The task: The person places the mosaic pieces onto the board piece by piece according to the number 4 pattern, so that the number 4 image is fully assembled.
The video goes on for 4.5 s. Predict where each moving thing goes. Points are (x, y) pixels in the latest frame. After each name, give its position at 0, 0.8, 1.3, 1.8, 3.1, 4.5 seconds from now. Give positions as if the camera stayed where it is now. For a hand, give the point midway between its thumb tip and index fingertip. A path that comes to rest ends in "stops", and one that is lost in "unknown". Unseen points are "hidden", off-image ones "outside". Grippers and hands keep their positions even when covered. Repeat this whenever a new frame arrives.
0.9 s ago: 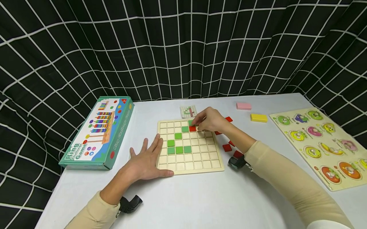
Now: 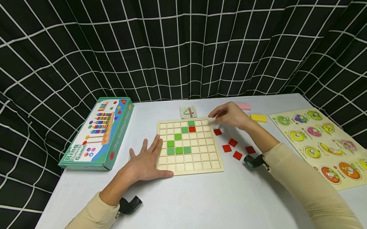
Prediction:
red square mosaic tile: (228, 120) (228, 120) (227, 120) (227, 120) (227, 121) (213, 126)
right hand: (216, 120) (230, 119) (231, 120) (231, 120) (230, 121) (215, 126)

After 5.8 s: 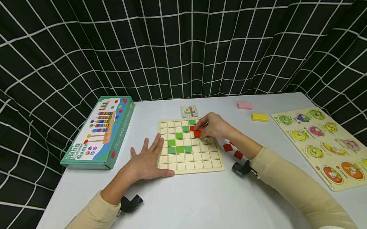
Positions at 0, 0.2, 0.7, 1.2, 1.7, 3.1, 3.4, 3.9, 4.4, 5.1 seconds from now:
right hand: (202, 135) (201, 134) (199, 135) (198, 136) (200, 132) (220, 131) stops

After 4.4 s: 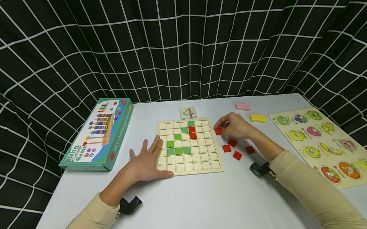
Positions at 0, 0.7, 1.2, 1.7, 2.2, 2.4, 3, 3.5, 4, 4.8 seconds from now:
red square mosaic tile: (218, 131) (217, 131) (210, 134) (204, 137) (197, 140) (196, 141) stops
right hand: (222, 132) (221, 132) (214, 134) (207, 139) (202, 142) (200, 142) (198, 143) (198, 144) (197, 144) (206, 136)

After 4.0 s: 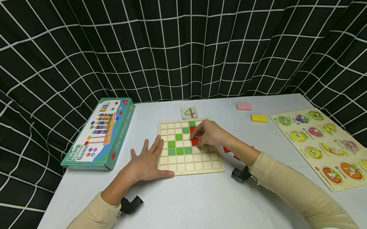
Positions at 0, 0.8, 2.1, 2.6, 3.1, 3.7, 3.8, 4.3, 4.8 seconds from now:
red square mosaic tile: (233, 143) (233, 143) (233, 143) (234, 143) (233, 143) (234, 141) (234, 141) (230, 140) (223, 141)
right hand: (198, 144) (207, 136) (236, 142) (238, 144) (237, 144) (237, 143) (237, 142) (234, 141) (226, 142)

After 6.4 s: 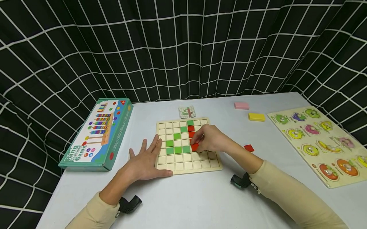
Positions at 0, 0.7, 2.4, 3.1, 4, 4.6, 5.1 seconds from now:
right hand: (199, 149) (198, 150) (221, 142) (229, 144) (229, 149) (228, 147) (226, 146)

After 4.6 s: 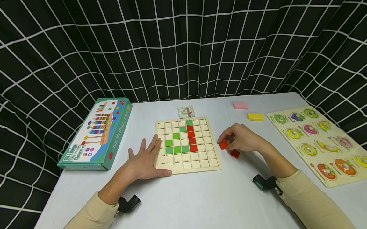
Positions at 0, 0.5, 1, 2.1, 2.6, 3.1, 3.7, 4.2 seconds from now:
red square mosaic tile: (223, 145) (220, 144) (214, 146) (199, 153) (196, 155) stops
right hand: (227, 147) (225, 146) (218, 147) (204, 156) (199, 158) (199, 157) (198, 157) (202, 153)

